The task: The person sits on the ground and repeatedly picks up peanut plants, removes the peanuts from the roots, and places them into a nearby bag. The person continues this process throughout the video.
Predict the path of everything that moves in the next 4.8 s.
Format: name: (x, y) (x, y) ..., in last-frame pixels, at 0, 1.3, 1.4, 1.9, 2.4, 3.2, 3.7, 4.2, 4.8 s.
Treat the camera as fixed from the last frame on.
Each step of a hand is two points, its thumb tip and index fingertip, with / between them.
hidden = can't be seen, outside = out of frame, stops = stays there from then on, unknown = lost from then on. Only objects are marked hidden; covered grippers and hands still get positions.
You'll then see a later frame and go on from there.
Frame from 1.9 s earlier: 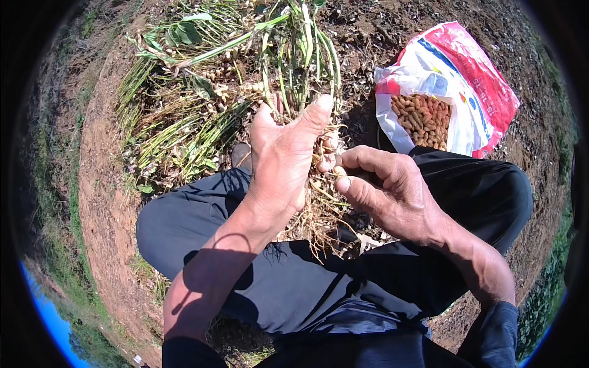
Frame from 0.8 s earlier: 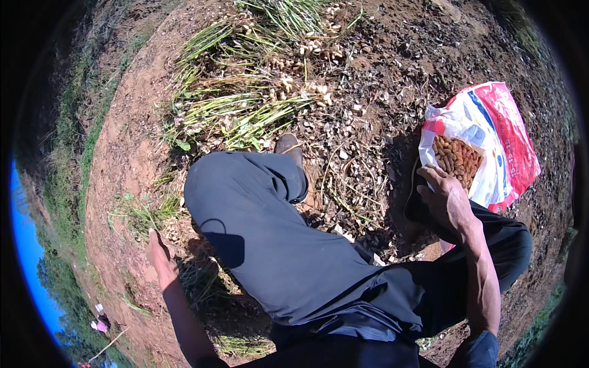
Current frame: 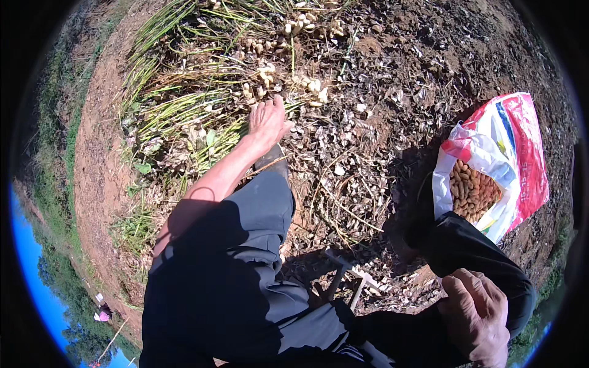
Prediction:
peanut plant bunch with green stems and pods: (247, 124) (301, 143) (308, 142) (282, 152) (248, 164) (281, 192) (267, 212) (275, 218) (297, 218)
single pale peanut pod: hidden hidden hidden hidden hidden hidden (376, 137) (379, 159) hidden
left hand: (286, 122)/(274, 110) (329, 143)/(328, 143) (331, 144)/(331, 141) (316, 150)/(311, 153) (340, 220)/(335, 221) (323, 217)/(327, 224) (313, 228)/(313, 218) (316, 239)/(314, 222) (351, 263)/(359, 240)
right hand: (438, 303)/(448, 274) (467, 315)/(489, 276) (473, 316)/(495, 277) (480, 297)/(496, 268) (402, 325)/(455, 241) (314, 274)/(324, 234) (376, 154)/(384, 142) (384, 159)/(382, 151) (466, 193)/(461, 192)

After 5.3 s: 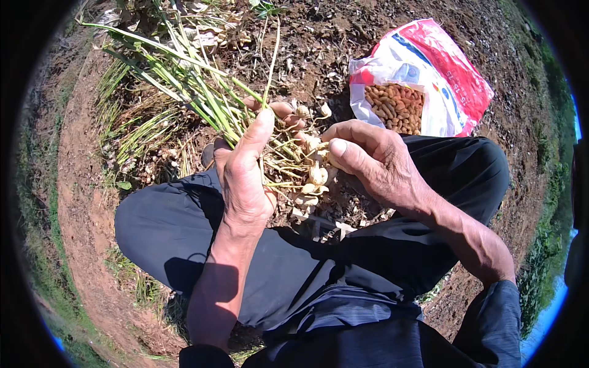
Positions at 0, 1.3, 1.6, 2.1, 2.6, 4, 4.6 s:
peanut plant bunch with green stems and pods: (235, 124) (206, 67) (207, 65) (233, 79) (215, 88) (223, 89) (250, 88)
left hand: (262, 113)/(283, 107) (251, 98)/(272, 59) (241, 70)/(284, 64) (273, 87)/(298, 82) (247, 83)/(264, 97) (257, 76)/(254, 99) (283, 81)/(293, 91)
right hand: (333, 145)/(328, 146) (313, 95)/(315, 65) (322, 86)/(322, 64) (316, 72)/(303, 68) (364, 31)/(358, 38) (338, 148)/(342, 157) (307, 128)/(310, 118)

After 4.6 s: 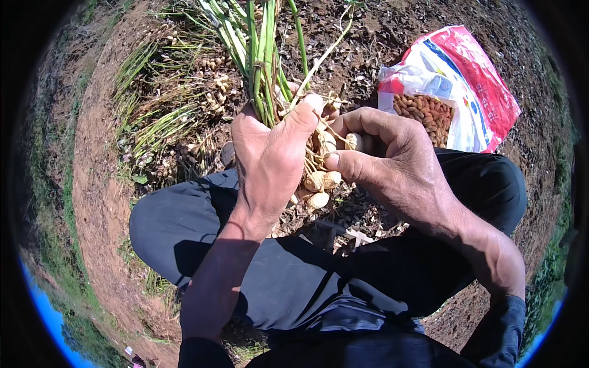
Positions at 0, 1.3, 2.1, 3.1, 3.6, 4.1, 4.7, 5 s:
peanut plant bunch with green stems and pods: (274, 103) (265, 101) (260, 113) (257, 113) (259, 114) (246, 112) (272, 112) (273, 113)
left hand: (312, 98)/(323, 109) (298, 85)/(321, 125) (295, 100)/(323, 104) (295, 97)/(307, 99) (279, 97)/(303, 101) (271, 87)/(296, 116) (307, 91)/(316, 115) (308, 92)/(320, 126)
right hand: (335, 155)/(339, 140) (347, 148)/(345, 129) (352, 138)/(344, 136) (349, 139)/(342, 137) (380, 92)/(373, 102) (343, 179)/(334, 160) (327, 182)/(332, 163) (338, 162)/(331, 163)

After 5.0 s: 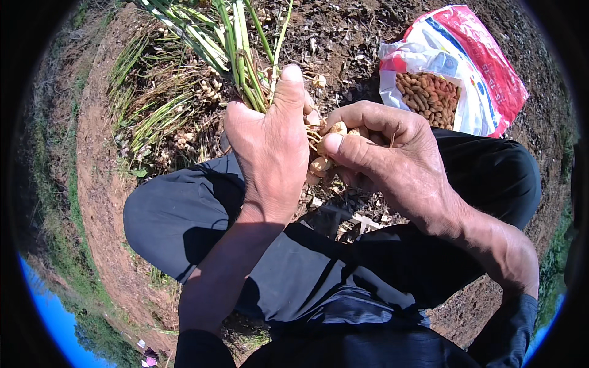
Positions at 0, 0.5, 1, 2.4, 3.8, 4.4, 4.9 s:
peanut plant bunch with green stems and pods: (258, 94) (239, 98) (255, 107) (282, 114) (273, 103) (290, 108) (264, 106)
left hand: (294, 68)/(311, 105) (261, 82)/(272, 103) (292, 95)/(297, 93) (338, 111)/(325, 116) (295, 91)/(309, 93) (305, 91)/(322, 116) (267, 79)/(305, 88)
right hand: (331, 144)/(324, 145) (392, 75)/(390, 95) (451, 104)/(451, 103) (353, 168)/(353, 157) (344, 183)/(349, 138) (353, 172)/(349, 166) (360, 164)/(347, 168)

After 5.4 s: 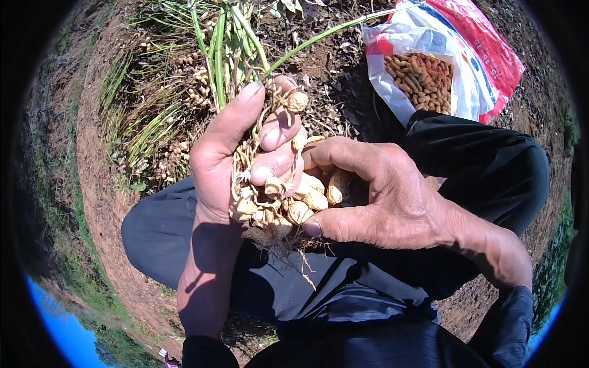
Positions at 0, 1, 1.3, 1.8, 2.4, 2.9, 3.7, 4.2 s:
peanut plant bunch with green stems and pods: (244, 115) (243, 109) (253, 120) (231, 121) (226, 118) (245, 120) (229, 110) (251, 108)
left hand: (240, 86)/(284, 78) (215, 83)/(274, 70) (244, 86)/(297, 98) (224, 88)/(252, 99) (220, 76)/(250, 76) (241, 74)/(271, 109) (253, 87)/(276, 101) (280, 101)/(286, 112)
right hand: (317, 220)/(306, 170) (322, 163)/(303, 162) (321, 188)/(321, 174) (408, 98)/(407, 88) (316, 197)/(314, 157) (326, 186)/(332, 171) (346, 125)/(334, 129) (315, 162)/(311, 138)

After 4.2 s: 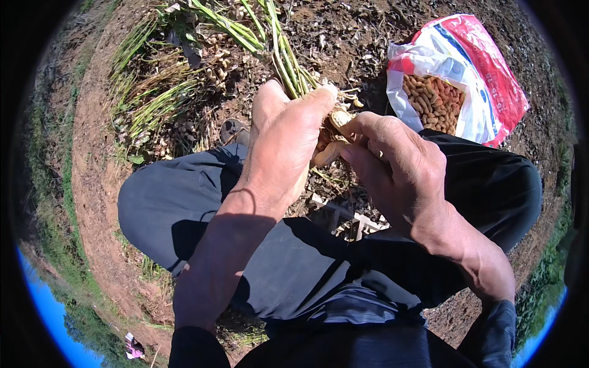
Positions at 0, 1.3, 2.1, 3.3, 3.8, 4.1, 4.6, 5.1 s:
peanut plant bunch with green stems and pods: (296, 90) (269, 79) (306, 81) (269, 62) (295, 67) (296, 63) (308, 72) (303, 70)
left hand: (327, 89)/(330, 102) (310, 61)/(296, 78) (337, 90)/(328, 78) (291, 57)/(304, 51) (291, 68)/(322, 61) (285, 67)/(324, 59) (318, 72)/(347, 69) (306, 79)/(341, 73)
right hand: (350, 153)/(355, 129) (383, 140)/(387, 144) (347, 136)/(349, 138) (456, 100)/(466, 89) (363, 149)/(372, 114) (360, 159)/(376, 109) (370, 151)/(383, 109) (363, 154)/(373, 117)

